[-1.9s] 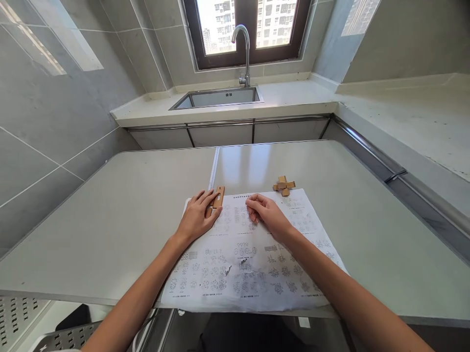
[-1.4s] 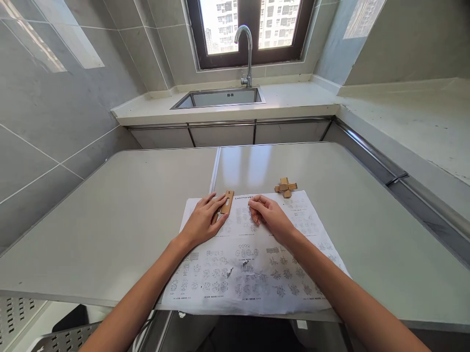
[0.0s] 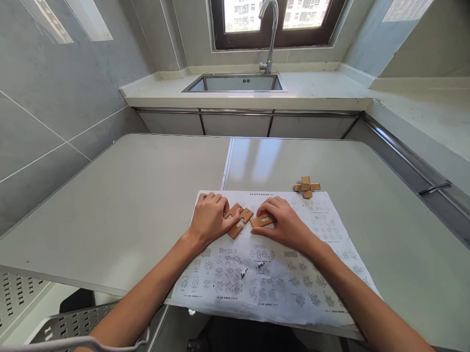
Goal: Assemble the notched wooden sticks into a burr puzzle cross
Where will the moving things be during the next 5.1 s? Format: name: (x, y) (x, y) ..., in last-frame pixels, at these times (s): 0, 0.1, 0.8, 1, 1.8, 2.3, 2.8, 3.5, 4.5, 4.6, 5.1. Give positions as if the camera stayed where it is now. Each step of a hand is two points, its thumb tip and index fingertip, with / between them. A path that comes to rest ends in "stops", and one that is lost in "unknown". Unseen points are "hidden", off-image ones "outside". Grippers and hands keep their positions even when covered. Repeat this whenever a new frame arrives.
slotted wooden stick: (262, 221) (264, 224) (266, 210) (268, 200) (270, 195) (265, 199) stops
notched wooden stick: (233, 212) (233, 213) (231, 202) (234, 198) (240, 197) (253, 206) (253, 212) (248, 212) stops
left hand: (240, 210)/(226, 216) (240, 210)/(226, 218) (237, 195)/(227, 208) (236, 192)/(232, 198) (241, 195)/(234, 209) (250, 207)/(244, 218) (254, 213)/(249, 223) stops
right hand: (252, 230)/(259, 219) (252, 230)/(261, 222) (259, 211)/(270, 223) (268, 202)/(261, 206) (269, 198)/(272, 212) (267, 207)/(256, 207) (266, 208)/(256, 197) (264, 208)/(255, 189) stops

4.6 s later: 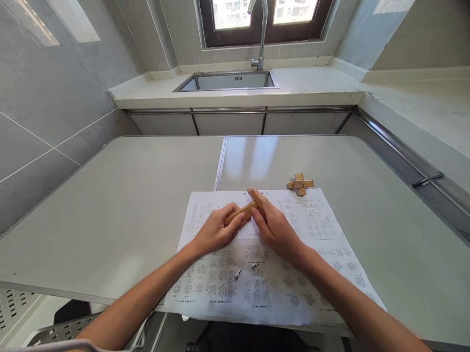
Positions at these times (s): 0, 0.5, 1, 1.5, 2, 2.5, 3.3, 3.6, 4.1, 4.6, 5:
slotted wooden stick: (256, 200) (256, 200) (256, 201) (255, 202) (255, 202) (251, 202) (246, 205) (244, 206) (246, 204) (254, 201) (253, 203)
right hand: (254, 211)/(247, 189) (254, 211)/(247, 188) (253, 211)/(246, 189) (254, 211)/(244, 190) (253, 211)/(245, 190) (248, 217)/(247, 186) (246, 219)/(239, 192) (247, 219)/(238, 193) (250, 216)/(241, 190) (255, 211)/(247, 187) (253, 215)/(246, 187)

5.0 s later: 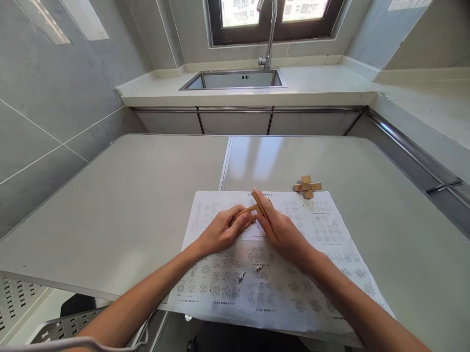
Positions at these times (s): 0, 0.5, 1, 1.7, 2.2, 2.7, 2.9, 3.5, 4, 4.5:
slotted wooden stick: (259, 203) (259, 207) (258, 207) (248, 197) (240, 191) (240, 192) (240, 192) (247, 196) stops
notched wooden stick: (249, 210) (253, 211) (251, 211) (246, 197) (238, 192) (239, 192) (240, 192) (245, 196) stops
left hand: (252, 214)/(246, 227) (254, 217)/(246, 231) (253, 218)/(247, 231) (241, 201)/(240, 214) (233, 195)/(236, 207) (235, 195)/(233, 209) (236, 195)/(235, 208) (240, 199)/(241, 212) stops
right hand: (259, 216)/(253, 187) (259, 216)/(251, 194) (260, 216)/(250, 195) (254, 220)/(253, 190) (248, 226)/(250, 198) (246, 228)/(249, 222) (245, 232)/(251, 226) (244, 236)/(252, 230) stops

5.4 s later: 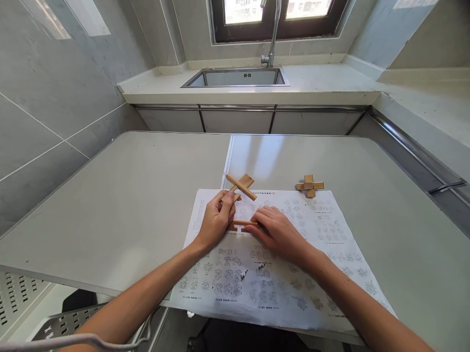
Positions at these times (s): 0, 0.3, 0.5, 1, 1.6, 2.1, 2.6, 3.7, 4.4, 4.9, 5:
slotted wooden stick: (241, 187) (242, 187) (243, 188) (246, 190) (256, 199) (249, 193) (249, 195) (239, 186) (247, 191) (248, 196) (246, 195)
notched wooden stick: (239, 188) (240, 189) (241, 190) (244, 191) (255, 200) (247, 194) (249, 196) (238, 188) (247, 194) (252, 202) (250, 201)
wooden stick with C-shaped notch: (242, 225) (242, 225) (242, 226) (241, 227) (246, 239) (245, 237) (245, 237) (247, 220) (268, 205) (266, 203) (262, 200)
left hand: (235, 192)/(233, 207) (235, 193)/(234, 206) (236, 193)/(235, 206) (239, 195)/(240, 206) (252, 210)/(247, 220) (245, 200)/(243, 211) (242, 200)/(236, 214) (234, 191)/(238, 203) (244, 199)/(243, 210) (251, 208)/(245, 220) (247, 205)/(246, 217)
right hand: (246, 226)/(257, 234) (246, 226)/(257, 234) (246, 227)/(258, 234) (244, 230)/(256, 235) (249, 226)/(259, 236) (260, 207)/(262, 223) (259, 208)/(259, 213) (250, 220)/(256, 222) (270, 198)/(257, 191) (270, 199)/(258, 199) (270, 198)/(259, 199)

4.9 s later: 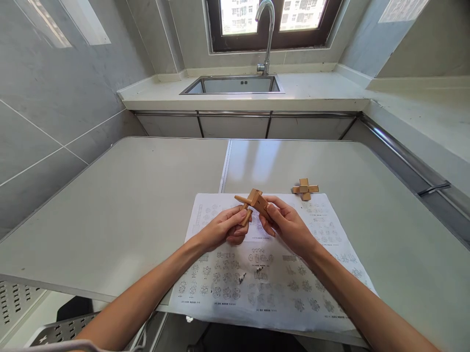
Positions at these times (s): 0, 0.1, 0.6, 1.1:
slotted wooden stick: (245, 200) (244, 199) (254, 211) (253, 209)
wooden stick with C-shaped notch: (263, 207) (259, 204) (250, 209) (247, 206)
left hand: (249, 212)/(244, 223) (245, 209)/(244, 221) (251, 220)/(248, 233) (242, 212)/(246, 230)
right hand: (267, 203)/(256, 203) (267, 202)/(257, 203) (257, 210)/(254, 214) (256, 215)/(252, 224)

